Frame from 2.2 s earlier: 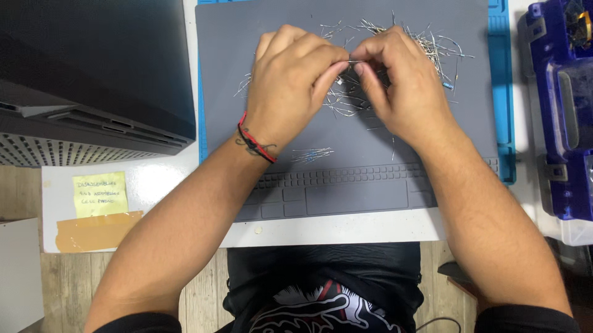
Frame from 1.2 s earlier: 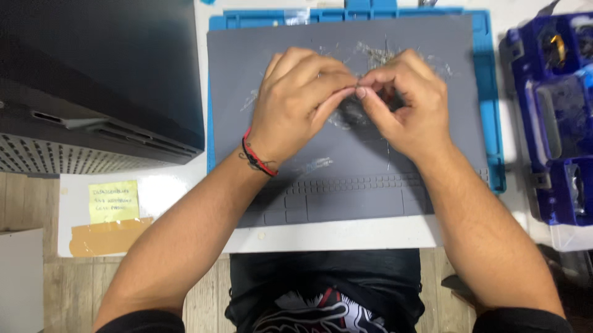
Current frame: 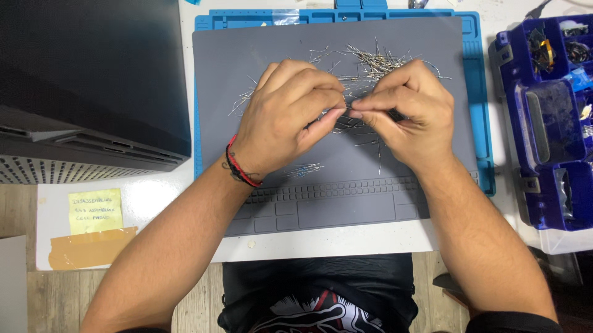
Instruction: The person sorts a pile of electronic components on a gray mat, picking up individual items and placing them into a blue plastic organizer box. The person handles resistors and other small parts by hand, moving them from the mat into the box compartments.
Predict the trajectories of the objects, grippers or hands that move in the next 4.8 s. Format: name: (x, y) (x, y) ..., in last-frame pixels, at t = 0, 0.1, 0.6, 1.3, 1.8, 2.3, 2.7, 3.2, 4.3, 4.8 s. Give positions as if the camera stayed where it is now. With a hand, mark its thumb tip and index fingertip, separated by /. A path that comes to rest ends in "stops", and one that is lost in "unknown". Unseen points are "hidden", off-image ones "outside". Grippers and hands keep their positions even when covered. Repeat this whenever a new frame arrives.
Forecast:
small blue resistor: (347, 108) (347, 105) (361, 100) (346, 103) (351, 106) (353, 106) (356, 101) (355, 96) hidden hidden
left hand: (341, 103)/(339, 107) (340, 102)/(338, 107) (349, 110)/(340, 93) (339, 106)/(337, 106) (349, 110)/(344, 105) (346, 107)/(347, 109) (347, 108)/(348, 110) (350, 111)/(347, 101) (299, 166)/(292, 179) (406, 274)/(414, 308)
right hand: (348, 109)/(358, 103) (350, 108)/(361, 97) (360, 99)/(370, 99) (360, 99)/(368, 91) (358, 100)/(362, 101) (355, 103)/(361, 104) (353, 102)/(362, 104) (357, 101)/(363, 103) (447, 48)/(433, 41) (509, 24)/(508, 28)

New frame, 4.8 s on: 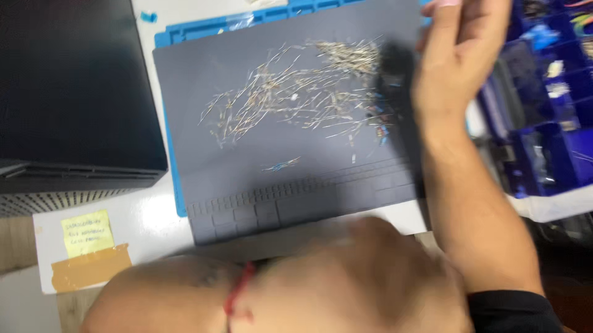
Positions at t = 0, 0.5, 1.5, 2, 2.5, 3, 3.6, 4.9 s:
left hand: (392, 259)/(408, 292) (452, 241)/(401, 290) (245, 124)/(258, 140) (279, 85)/(291, 84) (312, 78)/(311, 57) (245, 84)/(264, 80) (273, 97)/(282, 91) (342, 126)/(341, 132)
right hand: outside (382, 53)/(390, 47) (353, 67)/(352, 71) (355, 57)/(350, 37) (338, 66)/(331, 50) (324, 80)/(324, 73) (322, 74)/(327, 79) (376, 36)/(363, 31)

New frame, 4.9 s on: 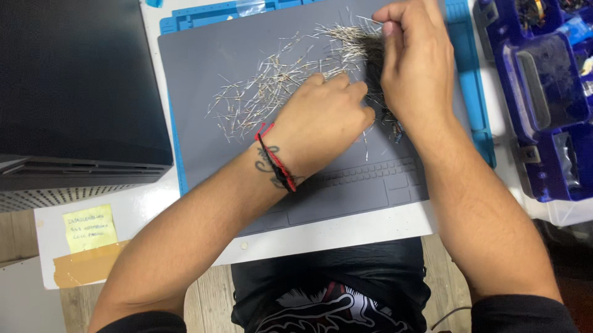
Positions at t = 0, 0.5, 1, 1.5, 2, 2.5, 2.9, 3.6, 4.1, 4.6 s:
small blue resistor: hidden hidden hidden hidden hidden hidden (338, 56) (340, 59) (305, 119) (308, 127)
left hand: (353, 121)/(352, 127) (351, 126)/(349, 123) (329, 104)/(338, 100) (330, 108)/(331, 114) (323, 100)/(325, 109) (324, 76)/(318, 48) (329, 48)/(309, 62) (342, 73)/(325, 62) (299, 118)/(295, 118) (299, 120)/(294, 123)
right hand: (395, 24)/(382, 18) outside/(438, 13) outside/(445, 11) outside/(447, 13) outside/(444, 13) (348, 52)/(349, 34) (337, 60)/(349, 41) (346, 56)/(349, 59) (309, 117)/(321, 110) (313, 124)/(319, 121)

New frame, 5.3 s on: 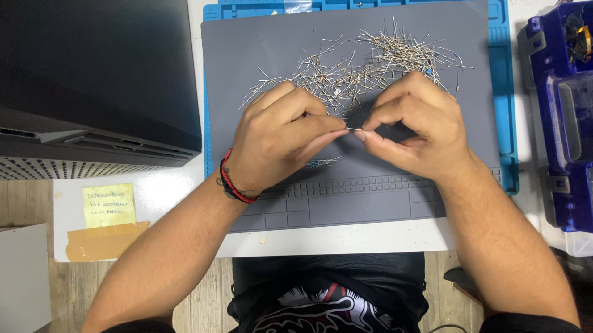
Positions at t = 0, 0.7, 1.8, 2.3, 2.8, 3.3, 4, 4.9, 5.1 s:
small blue resistor: (349, 129) (347, 134) (355, 132) (354, 139) (342, 128) (318, 160) hidden hidden hidden
small blue resistor: hidden hidden hidden hidden hidden hidden hidden (387, 73) (369, 87)
left hand: (345, 127)/(339, 126) (346, 132)/(338, 131) (346, 131)/(337, 129) (345, 132)/(337, 134) (322, 129)/(321, 124) (298, 101)/(310, 103) (325, 124)/(332, 122) (332, 118)/(336, 113) (335, 117)/(334, 106)
right hand: (354, 130)/(368, 126) (351, 134)/(367, 134) (352, 132)/(359, 123) (351, 137)/(355, 133) (343, 131)/(349, 125) (319, 173)/(317, 155) (395, 93)/(392, 86) (396, 75)/(393, 74) (376, 91)/(375, 83)

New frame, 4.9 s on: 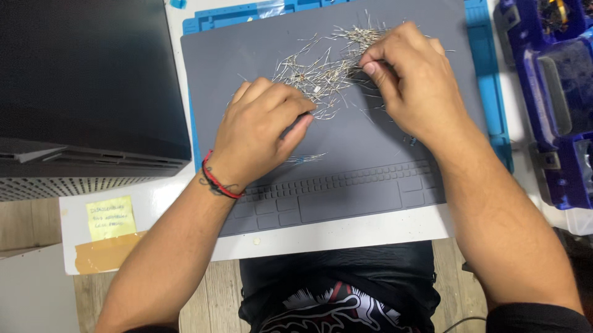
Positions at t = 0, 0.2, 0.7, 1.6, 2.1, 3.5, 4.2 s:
small blue resistor: (360, 66) (343, 82) (320, 108) (308, 114) (313, 115) (322, 113) (321, 112)
left hand: (309, 115)/(312, 110) (312, 114)/(310, 104) (314, 115)/(317, 110) (297, 101)/(302, 105) (296, 101)/(300, 103) (300, 106)/(299, 113) (309, 113)/(309, 104)
right hand: (370, 66)/(366, 66) (350, 84)/(349, 76) (323, 110)/(334, 99) (317, 115)/(322, 110) (319, 113)/(328, 114) (327, 108)/(334, 111) (326, 108)/(333, 112)

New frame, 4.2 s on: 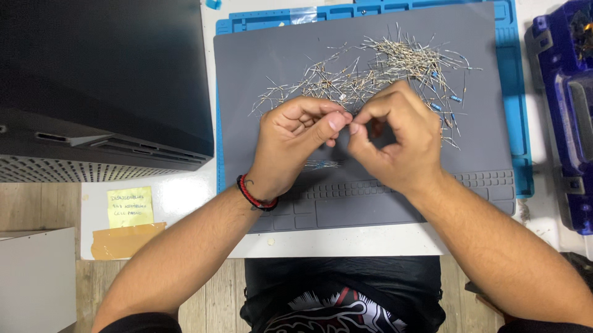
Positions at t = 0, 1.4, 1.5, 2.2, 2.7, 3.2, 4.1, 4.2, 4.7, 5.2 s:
small blue resistor: (351, 121) (355, 123) (354, 123) (352, 125) (353, 123) (349, 121) (330, 150) (323, 161) stops
left hand: (340, 121)/(340, 112) (347, 127)/(346, 126) (347, 128)/(346, 126) (346, 127)/(343, 124) (345, 125)/(342, 122) (337, 118)/(335, 120) (270, 85)/(298, 74) (274, 88)/(302, 80) (285, 97)/(313, 90) (296, 103)/(324, 105)
right hand: (355, 117)/(362, 122) (362, 116)/(367, 116) (363, 117)/(367, 117) (355, 122)/(356, 116) (361, 117)/(359, 117) (356, 121)/(364, 119) (333, 149)/(337, 149) (329, 159)/(330, 158) (330, 162)/(333, 152) (453, 79)/(451, 75)

